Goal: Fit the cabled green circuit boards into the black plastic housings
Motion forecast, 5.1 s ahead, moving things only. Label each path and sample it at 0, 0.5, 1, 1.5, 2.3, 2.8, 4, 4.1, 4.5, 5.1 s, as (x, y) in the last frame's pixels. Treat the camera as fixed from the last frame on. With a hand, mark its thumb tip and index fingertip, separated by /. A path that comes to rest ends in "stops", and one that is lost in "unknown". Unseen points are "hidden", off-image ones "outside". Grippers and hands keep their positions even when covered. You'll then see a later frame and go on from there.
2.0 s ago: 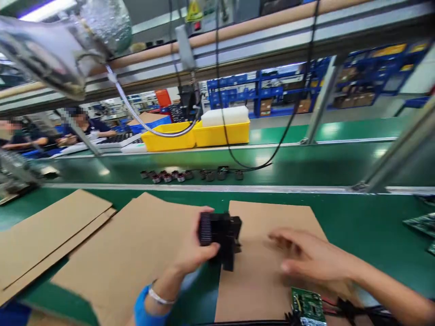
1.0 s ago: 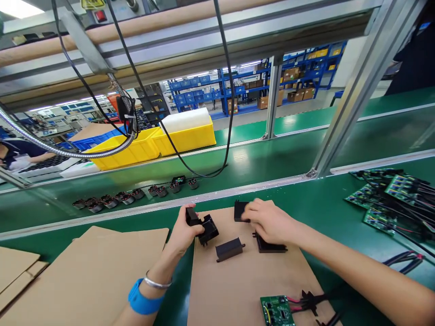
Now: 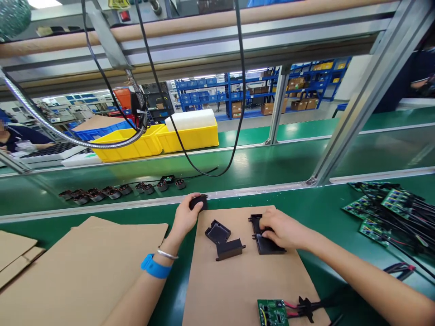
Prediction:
black plastic housing: (198, 202) (213, 211) (208, 210) stops
black plastic housing: (230, 249) (220, 246) (245, 226) (241, 228) stops
black plastic housing: (270, 244) (270, 244) (270, 244) (270, 244) (259, 266) (252, 280) (254, 277) stops
black plastic housing: (258, 223) (254, 233) (249, 246) stops
cabled green circuit board: (273, 313) (273, 313) (273, 313) (277, 324) (243, 266) (251, 281) (250, 281) (249, 282) (250, 281) (253, 275)
left hand: (203, 201)/(201, 196) (211, 226)/(215, 215) (219, 215)/(217, 214) outside/(261, 314) (251, 267)/(248, 262) (248, 292)/(248, 267) (236, 276)/(242, 284) (234, 277)/(239, 285) (230, 290)/(242, 277) (239, 284)/(248, 281)
right hand: (266, 236)/(265, 236) (233, 253)/(232, 245) (257, 240)/(252, 237) (274, 292)/(280, 285) (262, 279)/(249, 268) (260, 273)/(258, 274) (255, 274)/(255, 277) (256, 273)/(255, 277) (255, 279)/(254, 276) (249, 283)/(255, 270)

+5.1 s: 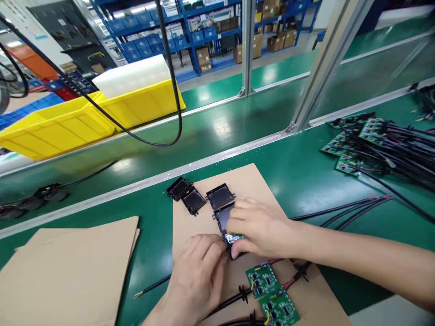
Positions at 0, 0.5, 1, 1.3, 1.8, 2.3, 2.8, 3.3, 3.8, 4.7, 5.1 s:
black plastic housing: (237, 244) (232, 248) (226, 252) (225, 251) (229, 254) (226, 254) (223, 264) (188, 160) (152, 154) stops
black plastic housing: (225, 217) (225, 217) (225, 217) (225, 217) (225, 217) (225, 217) (225, 217) (225, 217) (225, 217) (223, 228) (222, 233)
cabled green circuit board: (235, 240) (232, 246) (224, 248) (223, 247) (228, 251) (225, 250) (223, 264) (188, 160) (152, 154) stops
cabled green circuit board: (263, 280) (263, 280) (263, 280) (263, 280) (263, 280) (263, 280) (263, 280) (263, 280) (261, 277) (215, 230) (225, 233)
left hand: (221, 255)/(230, 249) (227, 272)/(242, 256) (229, 276)/(238, 262) (229, 278)/(235, 254) (225, 294)/(240, 251) (234, 301)/(238, 245) (185, 283)/(189, 269) (158, 174)/(160, 178) (227, 239)/(231, 226) (223, 238)/(221, 253) (220, 248)/(215, 224)
right hand: (231, 251)/(237, 236) (255, 262)/(242, 233) (261, 248)/(256, 257) (261, 252)/(254, 260) (251, 252)/(253, 255) (249, 246)/(252, 257) (263, 242)/(260, 246) (250, 132)/(241, 140) (271, 274)/(273, 266) (226, 243)/(219, 240) (230, 235)/(224, 230)

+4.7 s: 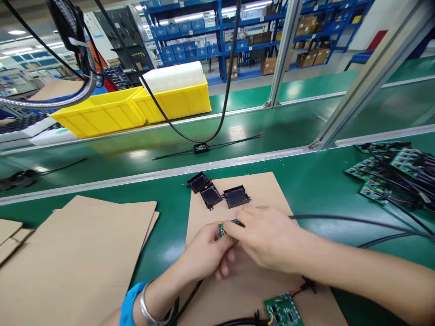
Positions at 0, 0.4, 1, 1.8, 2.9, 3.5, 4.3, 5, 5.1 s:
black plastic housing: (238, 227) (235, 232) (236, 242) (239, 241) (242, 240) (237, 243) (241, 244) stops
cabled green circuit board: (229, 228) (235, 233) (234, 242) (236, 242) (241, 239) (236, 240) (241, 241) stops
left hand: (239, 235)/(235, 249) (231, 246)/(228, 223) (229, 251)/(228, 240) (218, 250)/(224, 239) (231, 262)/(251, 249) (229, 269)/(248, 256) (232, 276)/(249, 250) (244, 274)/(250, 246) (248, 272)/(251, 245)
right hand: (241, 240)/(235, 237) (243, 235)/(238, 230) (245, 242)/(242, 243) (240, 242)/(239, 241) (268, 230)/(265, 234) (256, 242)/(258, 256) (262, 241)/(258, 252) (258, 244)/(251, 241) (258, 244)/(252, 244)

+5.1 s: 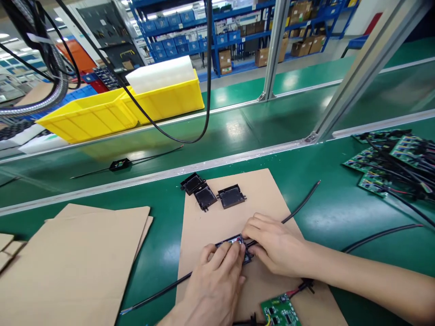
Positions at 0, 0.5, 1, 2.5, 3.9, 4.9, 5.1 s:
black plastic housing: (231, 197) (231, 197) (231, 197) (237, 269) (239, 278) (245, 274) (251, 266)
black plastic housing: (235, 250) (230, 258) (201, 146) (149, 167) stops
cabled green circuit board: (236, 246) (230, 258) (201, 146) (149, 167) stops
cabled green circuit board: (280, 312) (280, 312) hidden (239, 279) (240, 277) (245, 275) (252, 265)
left hand: (245, 276)/(248, 248) (200, 265)/(204, 269) (194, 151)/(190, 142) (241, 300)/(237, 257) (220, 278)/(228, 283) (217, 284)/(232, 271) (242, 300)/(258, 278)
right hand: (255, 247)/(249, 246) (265, 238)/(262, 242) (262, 146)/(252, 143) (251, 290)/(245, 281) (255, 271)/(242, 274) (233, 287)/(238, 259) (260, 306)/(251, 261)

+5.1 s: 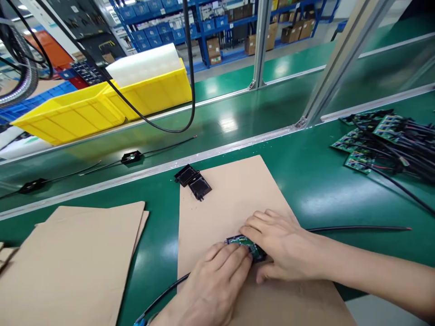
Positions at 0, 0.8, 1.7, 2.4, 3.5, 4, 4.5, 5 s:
black plastic housing: (186, 175) (186, 175) (186, 175) (186, 175) (186, 175) (184, 176) (182, 177) (226, 202)
black plastic housing: (200, 187) (200, 187) (200, 187) (200, 187) (200, 187) (200, 187) (193, 191) (242, 226)
cabled green circuit board: (246, 246) (242, 242) (237, 242) (243, 246) (248, 254) hidden hidden hidden
left hand: (237, 278)/(252, 257) (238, 268)/(249, 256) (235, 267)/(251, 246) (236, 274)/(251, 243) (240, 271)/(247, 240) (175, 179)/(173, 160) (190, 184)/(185, 183) (225, 213)/(222, 217)
right hand: (255, 281)/(245, 242) (280, 240)/(274, 242) (260, 248)/(260, 254) (266, 248)/(264, 252) (265, 245)/(260, 246) (278, 148)/(272, 151) (306, 176)/(300, 161) (391, 134)/(394, 133)

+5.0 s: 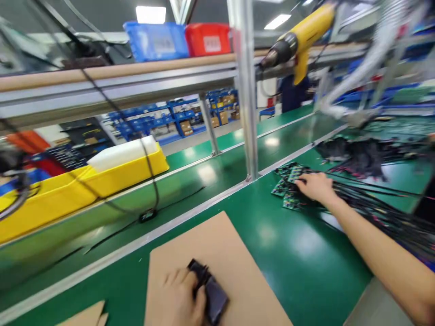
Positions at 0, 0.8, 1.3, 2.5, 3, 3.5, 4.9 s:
black plastic housing: (198, 273) (194, 276) hidden hidden hidden (190, 301) (190, 301)
black plastic housing: (214, 299) (213, 310) (210, 323) stops
strip of cabled green circuit boards: (296, 174) (302, 172) (288, 204) (238, 216) (257, 187) outside outside
left hand: (196, 287)/(194, 295) (204, 295)/(204, 292) unknown
right hand: (298, 182)/(301, 180) (307, 178)/(309, 177) (302, 242)/(306, 235) (255, 234)/(251, 211) (315, 278)/(255, 202) (269, 294)/(243, 260) outside

